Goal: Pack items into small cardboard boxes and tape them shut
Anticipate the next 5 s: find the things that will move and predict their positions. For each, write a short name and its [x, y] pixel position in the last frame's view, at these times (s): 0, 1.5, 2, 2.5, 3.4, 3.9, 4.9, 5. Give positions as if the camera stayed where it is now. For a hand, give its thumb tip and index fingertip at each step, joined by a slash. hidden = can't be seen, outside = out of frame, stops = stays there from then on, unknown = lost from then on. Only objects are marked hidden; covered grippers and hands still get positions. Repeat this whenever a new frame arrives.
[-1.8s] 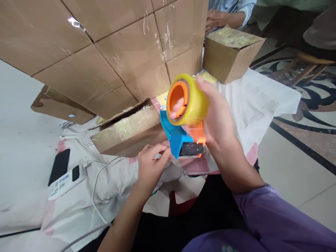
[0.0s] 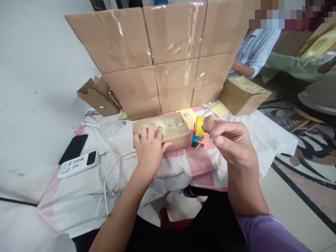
small cardboard box with taped top: [163, 132] [158, 136] [154, 136] [158, 132] stops
small blue-edged white label: hidden hidden hidden hidden hidden [164, 134] [157, 154] [157, 153]
small blue-edged white label: [186, 114] [186, 114] [186, 114] [186, 114] [185, 113] [164, 134] [157, 152] [157, 151]
left hand: [168, 141]/[162, 128] [147, 146]/[146, 135] [152, 148]/[149, 137] [168, 157]/[172, 154] [176, 167]/[182, 165] [156, 156]/[155, 150] [157, 157]/[158, 153] [157, 157]/[158, 152]
right hand: [212, 138]/[211, 146] [148, 118]/[158, 113] [219, 108]/[223, 106] [215, 113]/[220, 108] [183, 113]/[185, 113] [169, 134]/[167, 131] [158, 155]/[158, 161] [159, 154]/[158, 160]

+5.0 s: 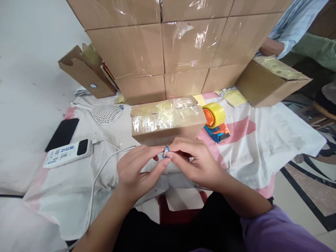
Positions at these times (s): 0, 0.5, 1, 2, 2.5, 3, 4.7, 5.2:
small cardboard box with taped top: [167, 122] [167, 122] [167, 122] [171, 119] [167, 119] [163, 118] [280, 104] [303, 112]
small blue-edged white label: [165, 152] [166, 152] [176, 160] [218, 103] [195, 120] [192, 122] hidden hidden
small blue-edged white label: [166, 150] [240, 101] hidden hidden hidden hidden hidden hidden
left hand: [165, 156]/[167, 151] [157, 153]/[162, 154] [170, 162]/[173, 163] [158, 139]/[150, 121] unknown
right hand: [169, 154]/[168, 162] [219, 102]/[219, 112] [204, 95]/[209, 93] [219, 107]/[214, 110] [198, 121]/[197, 122] [193, 128]/[189, 125] [315, 161]/outside [294, 123]/outside

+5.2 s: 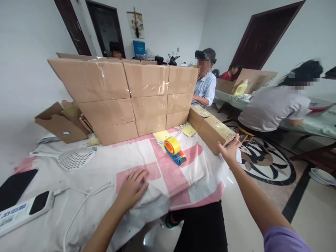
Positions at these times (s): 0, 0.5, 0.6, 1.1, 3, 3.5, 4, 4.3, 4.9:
small cardboard box with taped top: [218, 136] [212, 128] stops
small cardboard box with notched flaps: [62, 122] [62, 122] [62, 122] [56, 123] [124, 154] [124, 154] [124, 154] [124, 154] [126, 149]
white Super Meal pouch: [47, 139] [47, 139] [47, 139] [47, 139] [43, 126] [12, 105] [78, 129] [117, 144] [127, 152]
left hand: [146, 183]/[148, 173] [138, 183]/[140, 181] [132, 183]/[134, 184] [116, 190]/[113, 192] unknown
right hand: [216, 143]/[238, 135] [172, 128]/[177, 125] [134, 134]/[135, 129] [49, 120]/[49, 117] [34, 144]/[40, 138] [29, 96]/[24, 95] unknown

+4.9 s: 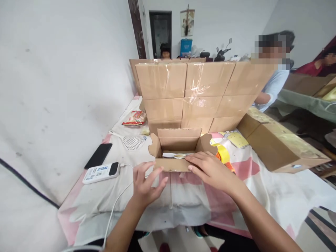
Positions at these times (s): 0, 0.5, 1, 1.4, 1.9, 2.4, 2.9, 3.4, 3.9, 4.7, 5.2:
small cardboard box with notched flaps: [181, 150] [184, 148] [180, 151] [176, 151] [181, 164] [181, 165] [183, 163] [181, 164] [185, 162] [180, 162] [180, 162]
left hand: [163, 175]/[163, 170] [159, 169]/[159, 168] [161, 165]/[151, 157] [165, 164]/[156, 150] [162, 165]/[160, 164] [160, 162]/[155, 149] [179, 175]/[179, 160] [190, 178]/[182, 158] [200, 174]/[192, 160] [222, 187]/[221, 192] [225, 191]/[222, 194]
right hand: [189, 167]/[184, 164] [211, 152]/[215, 138] [200, 157]/[205, 139] [189, 161]/[194, 141] [196, 178]/[195, 162] [196, 179]/[201, 155] [196, 177]/[194, 159] [219, 157]/[219, 153] [224, 155]/[218, 152] [242, 157]/[227, 160] [223, 156]/[218, 151]

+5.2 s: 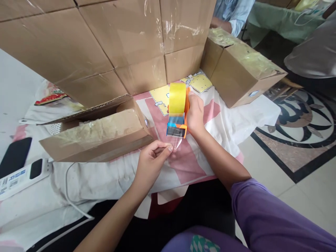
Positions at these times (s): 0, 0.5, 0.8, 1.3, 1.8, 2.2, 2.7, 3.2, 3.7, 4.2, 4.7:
blue and orange tape dispenser with yellow roll: [177, 110] [177, 110] [176, 109] [171, 111] [178, 109] [176, 112] [178, 109] [177, 110] [176, 111] [169, 121] [165, 125]
left hand: [173, 146]/[172, 149] [178, 149]/[175, 153] [186, 152]/[182, 157] [180, 150]/[177, 153] [175, 153]/[172, 154] [170, 148]/[167, 147] [168, 148]/[167, 148] [166, 149]/[164, 149] [167, 149]/[168, 148] [165, 150]/[162, 159] [163, 152]/[164, 157]
right hand: [169, 103]/[169, 100] [168, 108]/[167, 103] [184, 102]/[171, 101] [179, 101]/[174, 97] [181, 101]/[178, 96] [180, 100]/[177, 101] [178, 104]/[176, 97] unknown

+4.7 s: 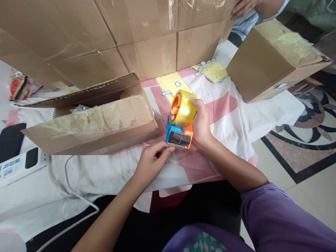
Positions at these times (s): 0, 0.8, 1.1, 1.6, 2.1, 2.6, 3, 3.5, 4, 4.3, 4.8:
blue and orange tape dispenser with yellow roll: [182, 118] [187, 112] [183, 116] [181, 120] [180, 121] [179, 122] [179, 122] [178, 125] stops
left hand: [173, 148]/[172, 154] [167, 160]/[170, 143] [165, 162]/[176, 152] [166, 162]/[177, 152] [166, 162]/[177, 151] [166, 161]/[177, 151] [163, 161]/[177, 153] [166, 161]/[180, 154] [166, 162]/[180, 157] stops
right hand: [196, 92]/[178, 102] [199, 93]/[190, 101] [198, 94]/[184, 103] [193, 95]/[178, 103] [195, 95]/[177, 108] [193, 96]/[177, 107] [191, 95]/[177, 108] [189, 98]/[178, 112] [189, 97]/[180, 111] [186, 99]/[176, 110] [188, 97]/[176, 110]

